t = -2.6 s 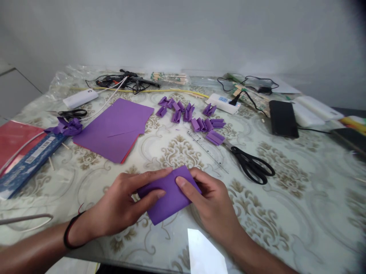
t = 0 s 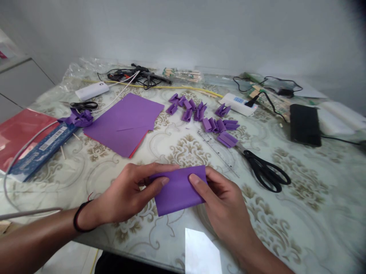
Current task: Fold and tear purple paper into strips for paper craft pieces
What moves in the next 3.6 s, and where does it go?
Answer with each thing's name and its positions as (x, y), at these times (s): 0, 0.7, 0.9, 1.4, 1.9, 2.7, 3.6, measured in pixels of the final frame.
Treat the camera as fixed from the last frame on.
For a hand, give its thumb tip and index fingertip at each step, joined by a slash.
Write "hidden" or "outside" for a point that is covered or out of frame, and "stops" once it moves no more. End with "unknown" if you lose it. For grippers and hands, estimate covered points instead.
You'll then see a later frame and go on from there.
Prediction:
folded purple paper: (180, 190) (180, 189) (179, 189) (177, 192) (178, 191) (171, 178) (169, 173)
left hand: (167, 180)/(180, 169) (166, 177)/(182, 170) (165, 177)/(182, 169) (168, 180)/(189, 170) (165, 181)/(191, 168) (160, 170)/(177, 154) (158, 165)/(171, 149)
right hand: (188, 174)/(184, 180) (188, 174)/(184, 180) (187, 174)/(183, 180) (184, 178)/(183, 187) (189, 173)/(187, 188) (188, 169)/(186, 186) (185, 172)/(183, 191)

